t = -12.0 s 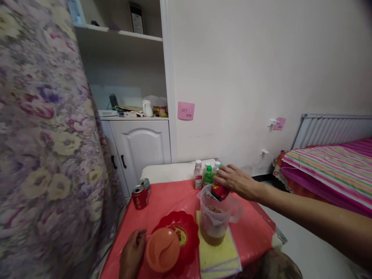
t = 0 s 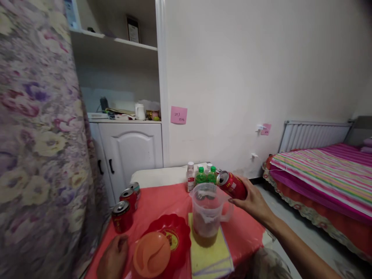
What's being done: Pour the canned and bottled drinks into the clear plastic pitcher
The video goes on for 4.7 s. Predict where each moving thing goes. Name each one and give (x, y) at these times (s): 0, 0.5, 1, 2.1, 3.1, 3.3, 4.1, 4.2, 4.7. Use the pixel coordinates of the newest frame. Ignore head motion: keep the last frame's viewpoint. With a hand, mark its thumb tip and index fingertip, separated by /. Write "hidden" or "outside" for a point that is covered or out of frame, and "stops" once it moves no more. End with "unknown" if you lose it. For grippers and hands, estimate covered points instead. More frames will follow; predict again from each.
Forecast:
red drink can with yellow lettering: (232, 185) (228, 187) (226, 187) (224, 182) (222, 181) (222, 181) (221, 178) stops
right hand: (230, 198)/(232, 176) (227, 198)/(228, 178) (228, 197)/(227, 177) (230, 192)/(224, 174) (229, 190)/(222, 172) (228, 190)/(221, 173) (227, 187)/(221, 170) stops

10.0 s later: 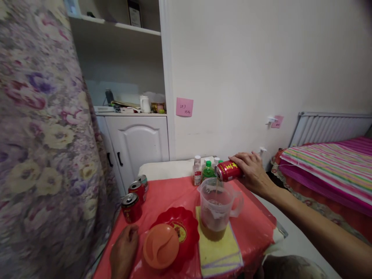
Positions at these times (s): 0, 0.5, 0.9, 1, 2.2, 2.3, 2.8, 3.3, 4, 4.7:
red drink can with yellow lettering: (229, 170) (230, 172) (228, 173) (228, 173) (228, 175) (228, 175) (226, 176) stops
right hand: (237, 171)/(230, 159) (237, 172)/(229, 161) (235, 173)/(228, 162) (235, 173)/(228, 162) (236, 172)/(228, 163) (236, 172)/(228, 163) (235, 171)/(227, 163) (235, 171)/(226, 163) (233, 171)/(221, 164) (233, 170)/(219, 165)

